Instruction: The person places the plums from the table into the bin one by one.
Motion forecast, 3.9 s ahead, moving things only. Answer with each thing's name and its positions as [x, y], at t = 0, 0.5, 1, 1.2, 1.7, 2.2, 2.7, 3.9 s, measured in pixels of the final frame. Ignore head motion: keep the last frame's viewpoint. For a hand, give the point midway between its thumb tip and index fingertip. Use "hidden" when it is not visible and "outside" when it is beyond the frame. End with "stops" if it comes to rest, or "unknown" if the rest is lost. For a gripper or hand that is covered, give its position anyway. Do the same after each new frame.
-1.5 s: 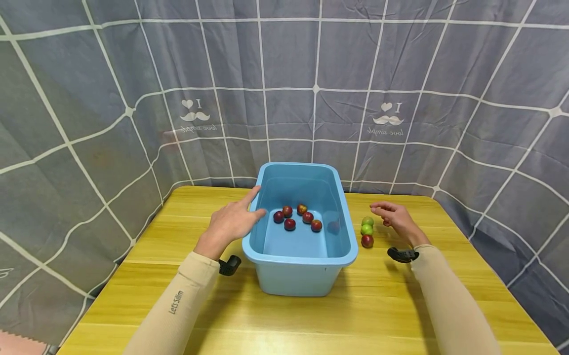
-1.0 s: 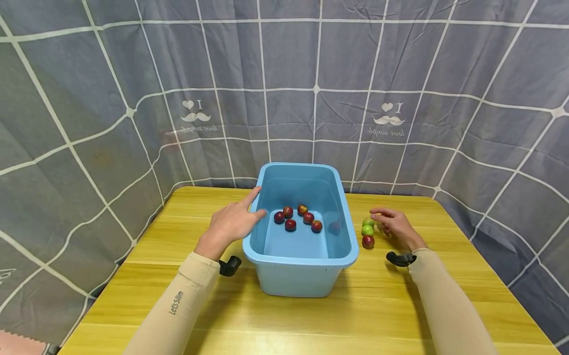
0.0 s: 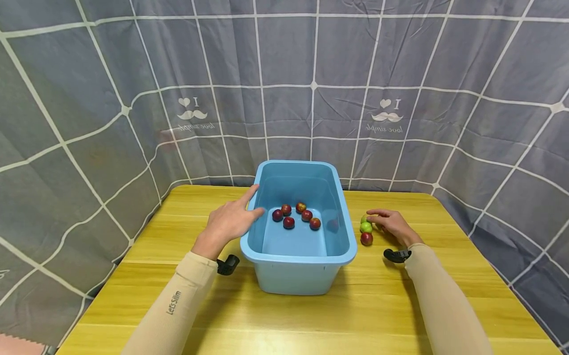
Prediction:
green plum: [365, 219] [366, 218] [367, 217] [367, 217] [367, 208] [366, 198] [362, 183] [325, 175]
right hand: [365, 216] [365, 216] [367, 215] [367, 214] [367, 206] [366, 196] [361, 181] [322, 172]

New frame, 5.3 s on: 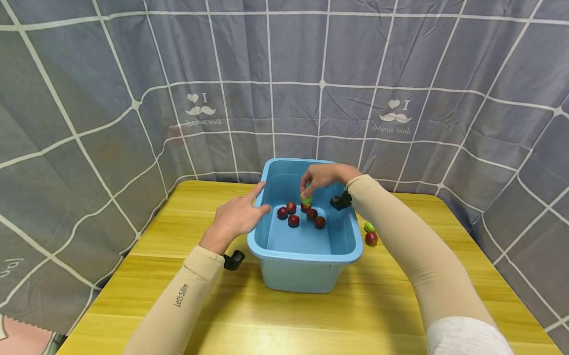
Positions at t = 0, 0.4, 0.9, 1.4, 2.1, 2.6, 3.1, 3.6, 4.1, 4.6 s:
green plum: [307, 199] [307, 222] stops
right hand: [300, 197] [301, 197] [307, 188] [318, 184] [346, 178] [361, 183] [368, 191] [369, 200] [371, 207] [369, 214]

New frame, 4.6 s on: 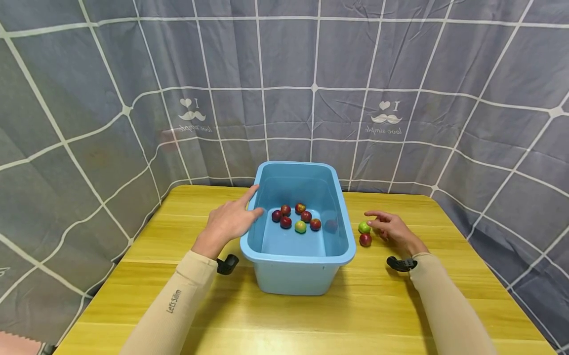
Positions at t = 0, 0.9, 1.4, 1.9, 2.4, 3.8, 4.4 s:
green plum: [364, 228] [363, 227] [364, 227] [365, 226] [366, 224] [370, 208] [367, 200]
right hand: [365, 218] [362, 225] [362, 225] [365, 222] [365, 221] [370, 206] [367, 197]

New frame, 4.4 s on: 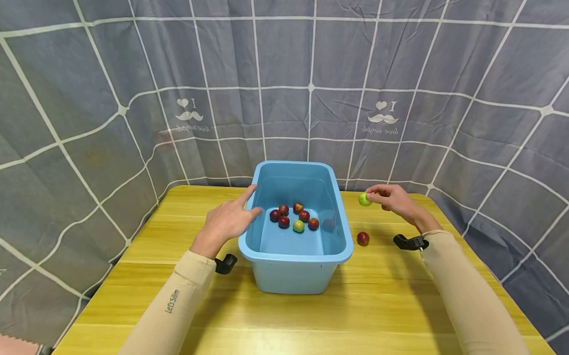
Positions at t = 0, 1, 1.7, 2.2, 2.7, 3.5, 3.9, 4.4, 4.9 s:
green plum: [365, 199] [355, 180] [333, 178] [313, 187] [304, 200] [302, 240] stops
right hand: [364, 196] [353, 178] [329, 175] [307, 187] [296, 200] [301, 204] [307, 196] [328, 186] [350, 185]

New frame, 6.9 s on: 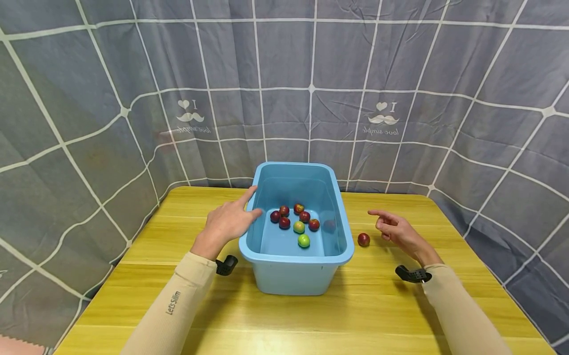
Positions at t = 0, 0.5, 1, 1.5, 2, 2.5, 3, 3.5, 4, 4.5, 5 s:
red plum: [364, 240] [364, 240] [364, 240] [364, 238] [363, 239] [363, 239] [363, 233] [362, 222] [362, 207] [358, 191] [344, 177]
right hand: [369, 220] [367, 230] [365, 234] [363, 237] [362, 238] [363, 238] [364, 233] [363, 222] [361, 208] [357, 190] [343, 177]

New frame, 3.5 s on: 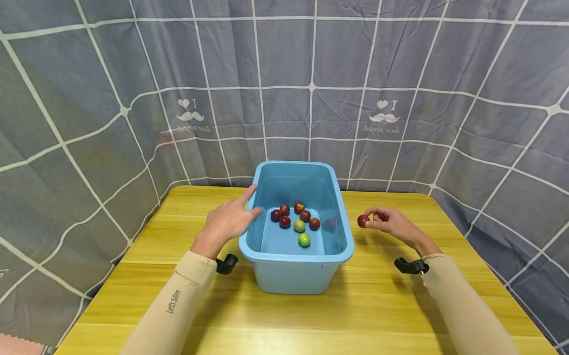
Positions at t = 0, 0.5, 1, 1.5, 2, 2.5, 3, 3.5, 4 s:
red plum: [363, 221] [362, 206] [358, 189] [345, 176] [328, 168] [314, 170] [303, 175] [299, 184] [292, 214]
right hand: [363, 221] [362, 207] [357, 188] [343, 175] [325, 168] [310, 169] [300, 175] [295, 184] [293, 185]

